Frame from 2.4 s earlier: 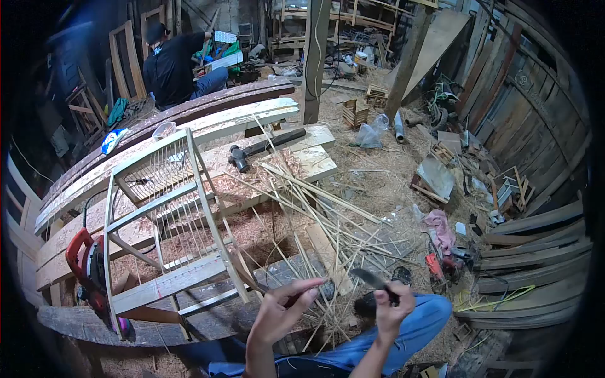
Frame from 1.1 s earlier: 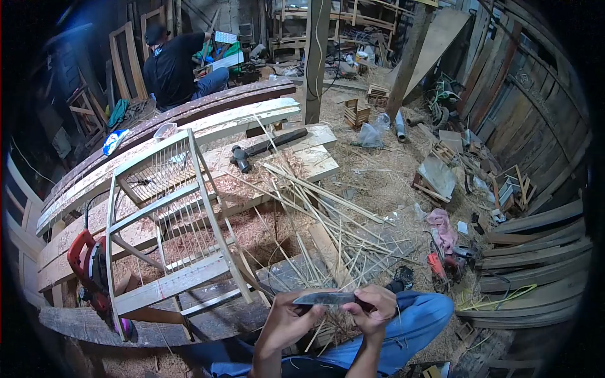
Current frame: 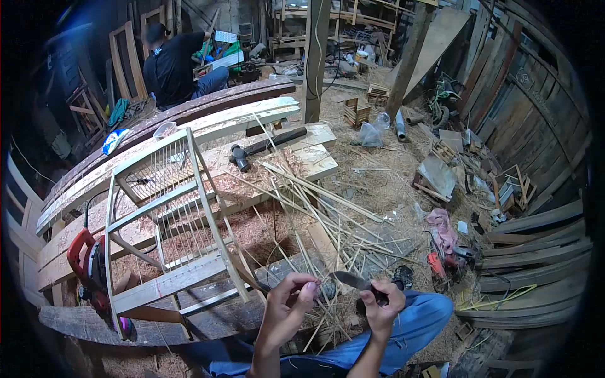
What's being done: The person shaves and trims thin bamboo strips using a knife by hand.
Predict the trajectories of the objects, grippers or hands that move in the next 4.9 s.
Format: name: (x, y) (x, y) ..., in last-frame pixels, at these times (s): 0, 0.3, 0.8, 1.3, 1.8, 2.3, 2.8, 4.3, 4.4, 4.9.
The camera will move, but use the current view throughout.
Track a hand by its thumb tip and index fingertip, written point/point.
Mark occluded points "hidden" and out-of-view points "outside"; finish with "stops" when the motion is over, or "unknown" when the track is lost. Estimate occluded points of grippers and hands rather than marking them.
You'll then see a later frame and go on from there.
knife with dark handle: (360, 283) (345, 290) (331, 301) (330, 304) (380, 281) (338, 290) (405, 272) (319, 299) (319, 298) (380, 273)
thin bamboo strip: (321, 282) (331, 277) (348, 288) (351, 290) (329, 290) (328, 295) (324, 284) (340, 288) (339, 287) (329, 289)
left hand: (314, 284)/(316, 277) (317, 291)/(323, 276) (328, 305)/(336, 287) (330, 311)/(338, 290) (309, 301)/(319, 288) (319, 296)/(325, 282) (309, 298)/(317, 283) (323, 298)/(330, 284) (322, 300)/(330, 286) (315, 297)/(323, 288)
right hand: (358, 290)/(375, 282) (343, 295)/(363, 286) (330, 309)/(351, 296) (336, 310)/(355, 296) (376, 288)/(392, 283) (338, 298)/(358, 289) (402, 279)/(408, 282) (322, 308)/(341, 295) (324, 308)/(342, 295) (369, 284)/(383, 282)

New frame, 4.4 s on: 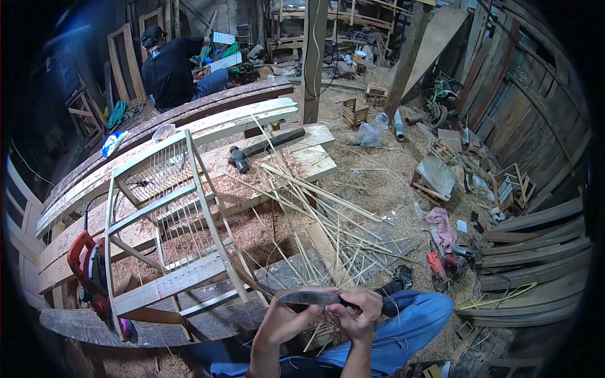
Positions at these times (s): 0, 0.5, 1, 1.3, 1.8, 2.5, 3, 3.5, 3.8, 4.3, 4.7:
knife with dark handle: (319, 298) (379, 273) (339, 288) (321, 295) (336, 290) (323, 296) (356, 287) (331, 294) (327, 296) (368, 277) (347, 284)
thin bamboo strip: (338, 287) (328, 289) (328, 277) (339, 283) (329, 291) (337, 284) (335, 294) (339, 283) (341, 284) (333, 293) (326, 288)
left hand: (321, 300)/(330, 286) (314, 297)/(322, 288) (315, 291)/(323, 276) (322, 296)/(330, 282) (317, 298)/(328, 285) (319, 300)/(328, 285) (318, 306)/(328, 292) (324, 299)/(330, 285) (323, 299)/(329, 285) (314, 304)/(326, 291) (319, 291)/(326, 280)
right hand: (323, 308)/(341, 295) (368, 284)/(382, 282) (337, 294)/(357, 286) (323, 301)/(344, 291) (344, 295)/(361, 288) (325, 304)/(344, 294) (352, 294)/(371, 288) (332, 301)/(351, 293) (328, 305)/(348, 293) (363, 288)/(377, 283) (348, 291)/(363, 284)

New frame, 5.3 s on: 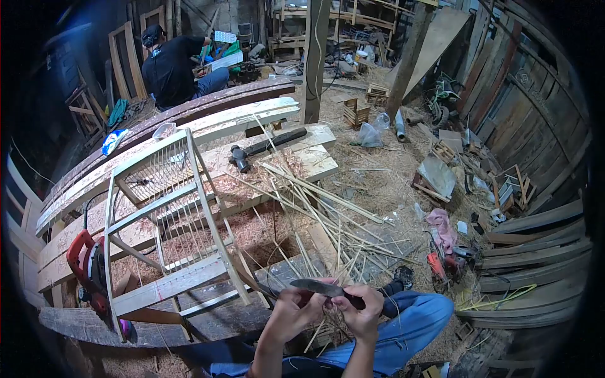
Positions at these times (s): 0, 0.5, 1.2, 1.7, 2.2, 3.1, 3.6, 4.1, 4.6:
knife with dark handle: (328, 289) (330, 297) (330, 291) (329, 299) (335, 295) (327, 297) (336, 293) (364, 282) (329, 295)
left hand: (324, 293)/(331, 280) (325, 298)/(335, 284) (322, 291)/(330, 284) (326, 299)/(332, 288) (327, 299)/(331, 290) (323, 299)/(332, 285) (324, 297)/(332, 284) (312, 292)/(322, 274) (317, 299)/(327, 283)
right hand: (330, 297)/(346, 290) (334, 303)/(354, 292) (335, 299)/(353, 290) (331, 305)/(350, 293) (341, 301)/(359, 290) (329, 304)/(348, 293) (341, 298)/(361, 290) (362, 290)/(376, 285) (332, 301)/(350, 292)

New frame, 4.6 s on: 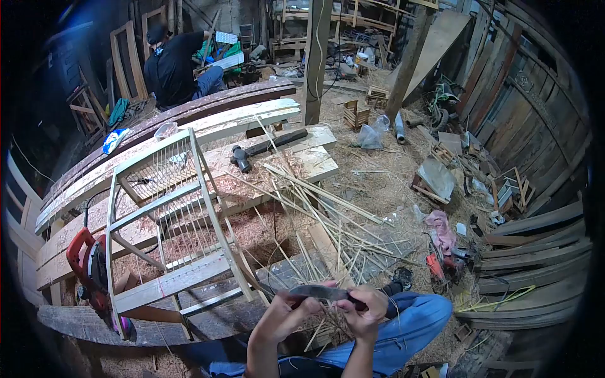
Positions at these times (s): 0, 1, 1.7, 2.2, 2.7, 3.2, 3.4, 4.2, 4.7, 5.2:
knife with dark handle: (330, 293) (336, 291) (346, 297) (336, 304) (372, 285) (327, 303) (328, 303) (342, 293) (331, 299) (405, 275)
thin bamboo strip: (338, 283) (340, 282) (357, 286) (355, 292) (334, 283) (343, 292) (345, 292) (337, 284) (345, 288) (332, 285)
left hand: (318, 297)/(328, 281) (329, 294)/(334, 279) (344, 300)/(352, 286) (339, 305)/(348, 292) (324, 290)/(329, 278) (326, 304)/(337, 290) (333, 307)/(340, 291) (325, 296)/(334, 285) (332, 301)/(337, 289) (318, 295)/(325, 284)
right hand: (333, 299)/(351, 290) (335, 300)/(354, 290) (347, 307)/(369, 295) (342, 314)/(365, 298) (371, 294)/(386, 287) (331, 313)/(352, 299) (332, 312)/(357, 297) (342, 302)/(360, 291) (334, 308)/(355, 294) (402, 280)/(410, 282)

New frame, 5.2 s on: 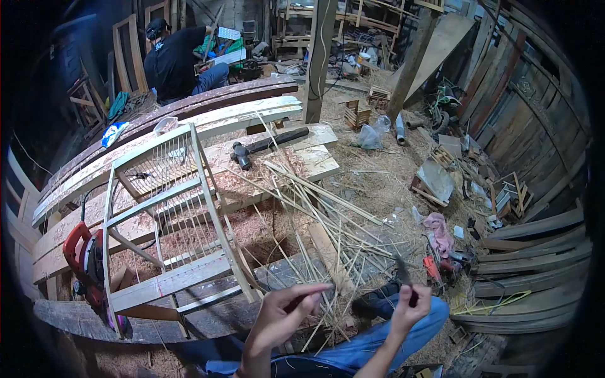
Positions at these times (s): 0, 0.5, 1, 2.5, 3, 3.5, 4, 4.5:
knife with dark handle: (405, 277) (326, 297) (335, 295) (409, 277) (326, 296) (356, 283) (335, 293) (326, 305)
thin bamboo strip: (333, 286) (346, 286) (345, 286) (326, 291) (335, 287) (332, 299) (339, 282) (347, 294)
left hand: (319, 296)/(325, 285) (330, 296)/(338, 284) (330, 297)/(337, 284) (315, 295)/(321, 288) (326, 294)/(329, 286) (326, 299)/(328, 294) (327, 295)/(334, 281) (333, 309)/(342, 294)
right hand: (401, 282)/(409, 284) (332, 308)/(353, 296) (339, 303)/(359, 292) (406, 283)/(412, 286) (329, 304)/(350, 292) (354, 291)/(370, 286) (336, 302)/(356, 293) (332, 314)/(355, 298)

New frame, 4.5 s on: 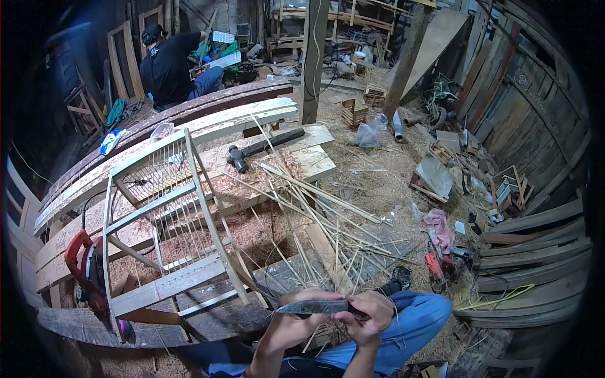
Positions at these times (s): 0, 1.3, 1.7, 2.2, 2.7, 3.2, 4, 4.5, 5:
knife with dark handle: (323, 306) (328, 302) (328, 305) (391, 281) (328, 303) (407, 268) (359, 278) (380, 278) (353, 289)
thin bamboo strip: (344, 295) (339, 290) (342, 294) (329, 290) (343, 291) (330, 302) (337, 286) (340, 286) (341, 294)
left hand: (330, 310)/(339, 294) (325, 301)/(331, 289) (328, 307)/(332, 293) (318, 296)/(325, 285) (326, 305)/(332, 293) (319, 308)/(327, 297) (326, 295)/(335, 285) (326, 297)/(338, 284) (335, 298)/(342, 282)
right hand: (330, 315)/(352, 298) (331, 311)/(353, 296) (331, 315)/(355, 299) (389, 290)/(400, 289) (330, 312)/(354, 299) (395, 280)/(403, 282) (352, 287)/(368, 283) (375, 287)/(385, 286) (361, 295)/(373, 289)

